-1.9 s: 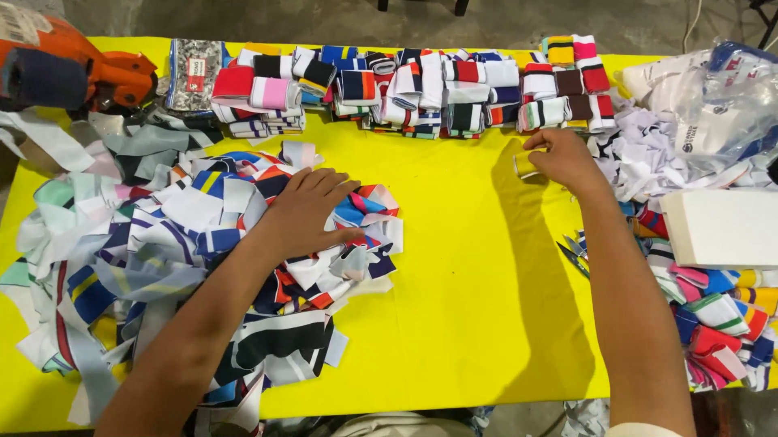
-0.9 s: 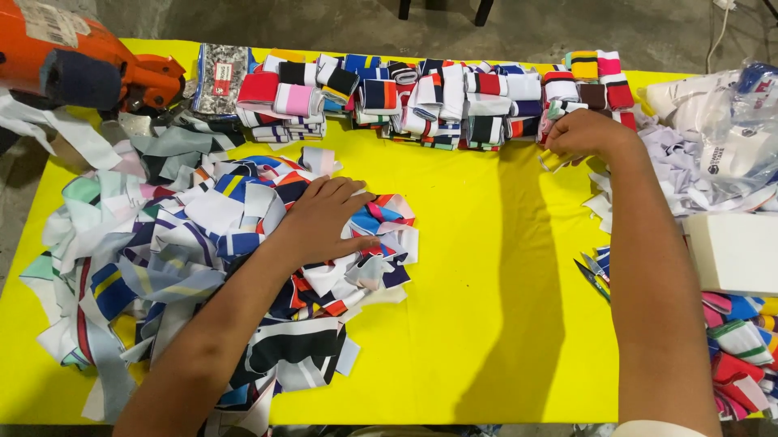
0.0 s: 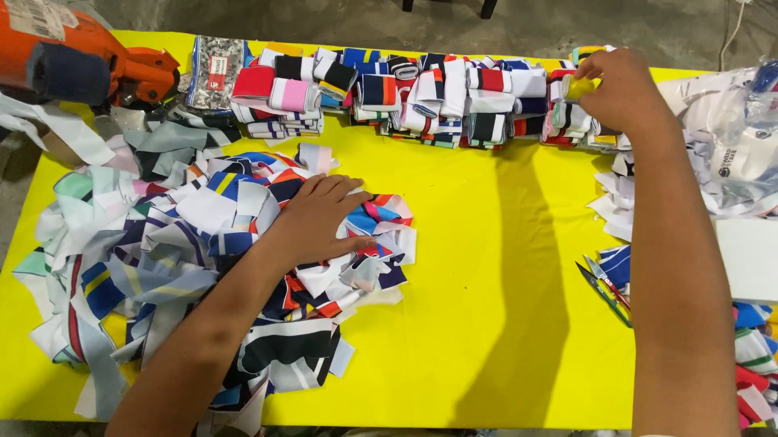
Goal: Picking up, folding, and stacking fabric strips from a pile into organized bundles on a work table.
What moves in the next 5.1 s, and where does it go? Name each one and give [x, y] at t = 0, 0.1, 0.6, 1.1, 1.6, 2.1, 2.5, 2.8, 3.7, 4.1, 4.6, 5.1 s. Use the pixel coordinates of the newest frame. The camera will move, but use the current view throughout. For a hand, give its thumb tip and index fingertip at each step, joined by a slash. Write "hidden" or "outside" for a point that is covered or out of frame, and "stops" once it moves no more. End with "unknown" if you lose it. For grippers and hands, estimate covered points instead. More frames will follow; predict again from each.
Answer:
light blue and pink fabric strip: [362, 221] [362, 221] [379, 224] [413, 184] [571, 142] [713, 141] [590, 167] [439, 137] [271, 254] stops
navy and orange fabric strip: [353, 231] [353, 231] [353, 231] [353, 231] [353, 231] [465, 216] [328, 180] outside [508, 191] [462, 310] [515, 308] [454, 253]
left hand: [376, 240]/[373, 195] [376, 242]/[373, 195] [365, 219]/[374, 206] [400, 229]/[397, 169] [330, 196]/[341, 171] [414, 221]/[452, 188] [295, 85]/[307, 102] [297, 72]/[302, 98] [512, 124]/[511, 113] [438, 145]/[425, 124] [461, 187]/[487, 174] [429, 177]/[433, 171]
right hand: [588, 100]/[574, 83] [582, 114]/[567, 97] [509, 143]/[509, 121] [410, 197]/[399, 185] [600, 117]/[596, 113] [749, 120]/[751, 115] [618, 137]/[614, 127] [475, 122]/[451, 102] [473, 206]/[455, 207] outside [498, 225]/[474, 215] [437, 229]/[427, 226]

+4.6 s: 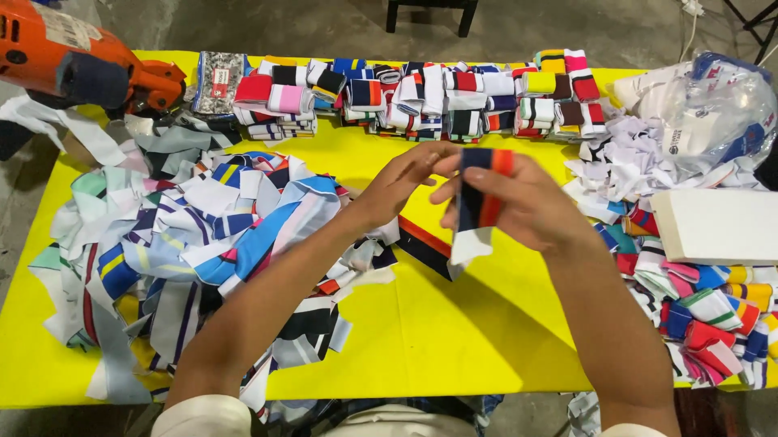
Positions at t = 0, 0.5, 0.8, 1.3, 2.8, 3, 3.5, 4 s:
navy and orange fabric strip: [474, 212] [436, 215] [432, 215] stops
left hand: [438, 154]/[461, 149] [414, 160]/[418, 157] [421, 179]/[424, 168] [418, 162]/[421, 179] [417, 179]/[419, 178] [417, 177]/[417, 176] [416, 181]/[420, 173] [412, 182]/[418, 172]
right hand: [468, 176]/[448, 171] [422, 202]/[413, 202] [418, 192]/[410, 188] [420, 183]/[433, 163] [434, 179]/[429, 177] stops

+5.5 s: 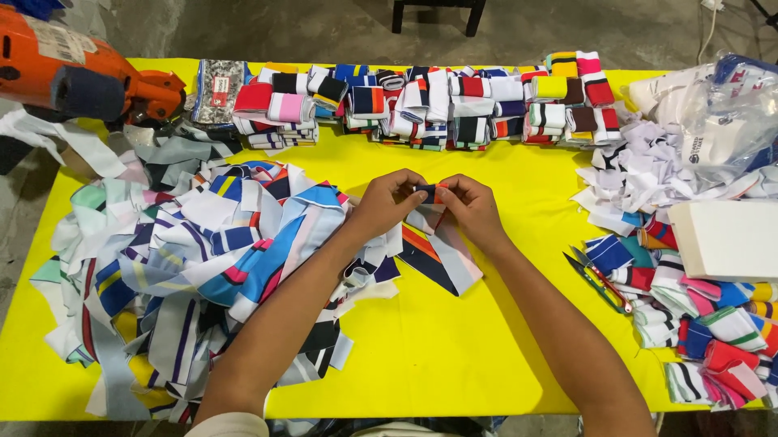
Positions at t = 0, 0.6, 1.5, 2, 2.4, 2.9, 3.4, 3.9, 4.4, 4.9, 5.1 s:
right hand: [440, 193]/[434, 193] [440, 191]/[434, 190] [442, 190]/[436, 188] [437, 192]/[430, 190] [438, 193]/[432, 187] [437, 192]/[429, 192] [435, 193]/[428, 196] [447, 190]/[431, 185] [437, 194]/[436, 176] [439, 188]/[432, 192] [437, 190]/[430, 198]

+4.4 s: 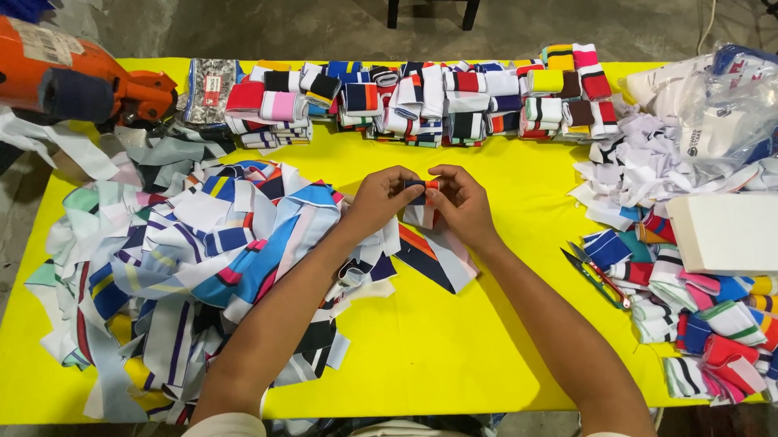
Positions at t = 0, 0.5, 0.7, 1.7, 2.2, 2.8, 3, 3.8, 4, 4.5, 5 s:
left hand: [416, 187]/[420, 180] [415, 185]/[416, 178] [414, 185]/[416, 178] [415, 186]/[420, 181] [412, 181]/[418, 179] [407, 184]/[420, 178] [402, 179]/[423, 177] [406, 170]/[414, 169] [419, 186]/[422, 186] stops
right hand: [432, 191]/[431, 173] [434, 185]/[427, 190] [432, 188]/[425, 196] [430, 189]/[424, 191] [430, 193]/[426, 189] [435, 190]/[428, 185] [444, 186]/[432, 184] [433, 185]/[427, 181] [423, 191]/[420, 186] [427, 191]/[423, 188] [436, 188]/[430, 180]

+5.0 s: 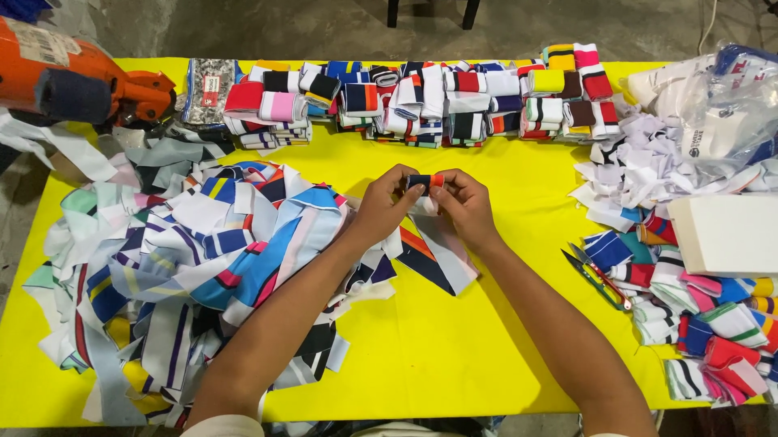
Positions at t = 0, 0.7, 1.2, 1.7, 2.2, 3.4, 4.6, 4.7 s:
left hand: [420, 190]/[419, 177] [403, 184]/[424, 181] [422, 190]/[423, 170] [416, 184]/[419, 179] [423, 196]/[433, 192] [418, 188]/[422, 180] stops

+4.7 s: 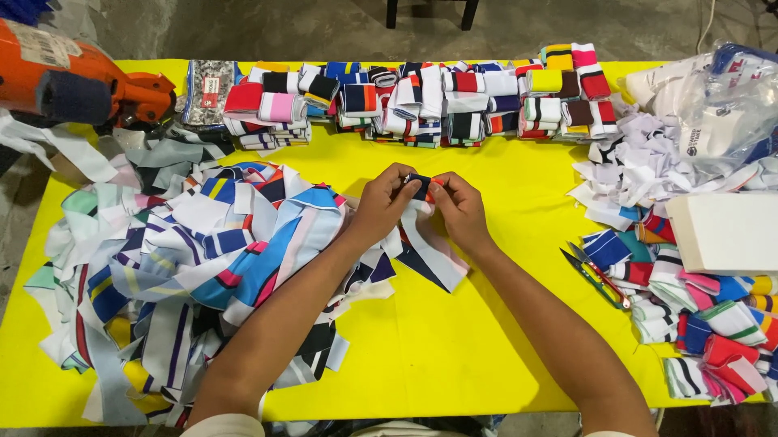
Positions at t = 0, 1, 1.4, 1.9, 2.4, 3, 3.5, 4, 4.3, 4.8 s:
right hand: [436, 185]/[425, 186] [430, 193]/[424, 182] [427, 194]/[421, 182] [430, 193]/[425, 180] [437, 187]/[432, 177] [432, 186]/[431, 176] [428, 195]/[427, 158] [429, 192]/[423, 179] [428, 192]/[421, 181] [435, 187]/[429, 177]

